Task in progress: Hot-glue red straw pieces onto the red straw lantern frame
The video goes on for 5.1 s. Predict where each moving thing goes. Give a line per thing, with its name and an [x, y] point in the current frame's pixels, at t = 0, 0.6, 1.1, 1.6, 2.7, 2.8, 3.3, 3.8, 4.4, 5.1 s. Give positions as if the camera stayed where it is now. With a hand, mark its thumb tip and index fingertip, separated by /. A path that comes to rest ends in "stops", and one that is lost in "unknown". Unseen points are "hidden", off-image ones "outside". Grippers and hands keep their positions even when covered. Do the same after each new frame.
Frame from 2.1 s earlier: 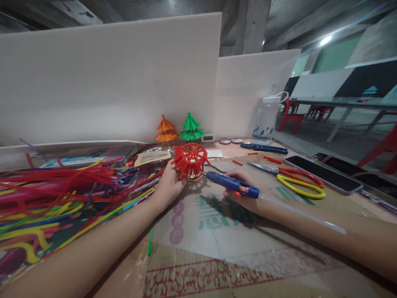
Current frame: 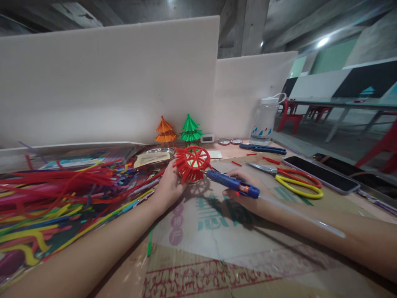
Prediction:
blue hot glue gun: [232, 184] [237, 182] [224, 139] [220, 144] stops
short red straw piece: [236, 163] [236, 163] hidden hidden [225, 154] [221, 155] [213, 168] [211, 172] [209, 174] [208, 175]
right hand: [222, 191]/[225, 183] [224, 191]/[230, 181] [220, 147]/[223, 147] [220, 150]/[221, 147] [222, 157]/[227, 160] [218, 160]/[223, 162] [213, 172]/[218, 184] [211, 178]/[216, 190] [207, 178]/[214, 190] [203, 179]/[208, 191]

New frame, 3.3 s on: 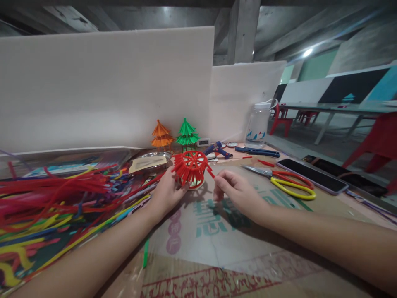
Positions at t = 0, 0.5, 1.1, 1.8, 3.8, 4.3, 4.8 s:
short red straw piece: [211, 172] [209, 177] [207, 178] [205, 179] hidden hidden hidden
left hand: [189, 180]/[191, 168] [190, 183]/[192, 170] [189, 184]/[193, 171] [190, 183]/[193, 172] [196, 188]/[189, 168] [188, 173]/[180, 177] [165, 190]/[165, 193]
right hand: [211, 176]/[216, 189] [209, 182]/[214, 194] [205, 182]/[212, 194] [201, 184]/[206, 195] [227, 176]/[222, 177] [220, 174]/[217, 173] [205, 182]/[202, 184]

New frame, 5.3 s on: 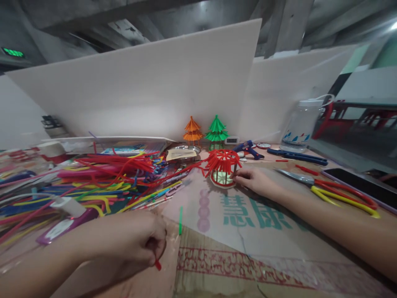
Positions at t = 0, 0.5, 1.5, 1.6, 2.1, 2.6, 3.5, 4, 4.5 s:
red straw lantern frame: [223, 168] [231, 169] [237, 169] [237, 168] [236, 168] [237, 168] [233, 168] stops
short red straw piece: [158, 264] [204, 159] hidden hidden hidden hidden hidden hidden hidden
short red straw piece: hidden [194, 185] hidden hidden hidden hidden [196, 185] [204, 172] hidden
left hand: [143, 261]/[153, 271] [201, 161]/[200, 167] [230, 180]/[236, 163] [229, 179]/[235, 164] [229, 178]/[234, 163] [231, 179]/[235, 165] [193, 185]/[194, 183] [200, 171]/[202, 171] [215, 177]/[212, 172]
right hand: [233, 179]/[236, 184] [240, 183]/[237, 187] [240, 184]/[237, 187] [240, 184]/[237, 188] [240, 185]/[238, 189] [240, 185]/[237, 188] [243, 180]/[238, 182] stops

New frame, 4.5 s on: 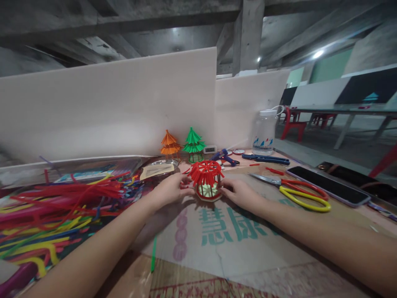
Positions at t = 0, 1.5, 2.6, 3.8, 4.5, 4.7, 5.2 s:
left hand: [194, 190]/[191, 186] [202, 192]/[203, 181] [202, 191]/[200, 187] stops
right hand: [220, 189]/[217, 193] [220, 179]/[213, 175] [239, 151]/[240, 158] [251, 177]/[257, 179] [225, 183]/[220, 172] [228, 182]/[231, 190] [249, 142]/[243, 154]

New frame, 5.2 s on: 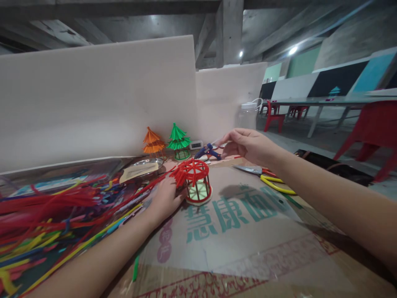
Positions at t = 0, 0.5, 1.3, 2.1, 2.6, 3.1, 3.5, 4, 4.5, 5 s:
left hand: [185, 190]/[187, 184] [185, 189]/[188, 184] [186, 189]/[188, 192] [186, 192]/[191, 189] [188, 193]/[189, 190] [186, 189]/[184, 190] [186, 189]/[181, 193] [187, 188]/[181, 179] [188, 189]/[185, 179] [187, 189]/[186, 182]
right hand: [227, 134]/[223, 147] [241, 129]/[236, 132] [217, 162]/[224, 166] [216, 170]/[219, 176] [216, 172]/[221, 175] [217, 169]/[220, 174] [217, 173]/[223, 178] [218, 177]/[214, 180] [216, 180]/[215, 181] [213, 187]/[215, 191]

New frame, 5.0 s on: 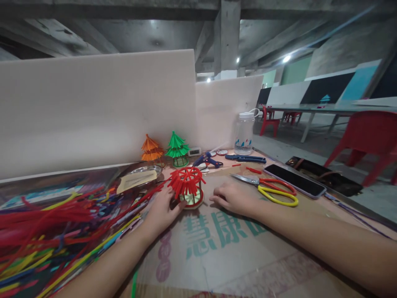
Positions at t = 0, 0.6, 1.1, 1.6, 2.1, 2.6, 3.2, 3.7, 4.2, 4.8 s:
red straw lantern frame: [187, 187] [187, 186] [186, 185] [187, 188] [186, 186] [186, 187] [186, 187] [186, 187] [179, 181] [179, 180]
blue hot glue gun: [206, 159] [206, 159] [206, 159] [206, 159] [206, 159] [206, 159] [204, 161] [209, 154] [226, 186] [218, 189]
left hand: [185, 200]/[184, 191] [186, 200]/[184, 192] [186, 201]/[183, 195] [186, 200]/[184, 189] [180, 198]/[182, 193] [180, 198]/[181, 196] [180, 199]/[181, 195] [180, 198]/[182, 194] [175, 192]/[175, 182] [173, 194]/[173, 183]
right hand: [211, 197]/[213, 201] [209, 195]/[201, 186] [213, 191]/[214, 198] [231, 161]/[235, 168] [241, 164]/[239, 162] [240, 162]/[239, 161] [205, 165]/[207, 161] [207, 162]/[205, 162] [218, 194]/[216, 192] [213, 196]/[218, 191]

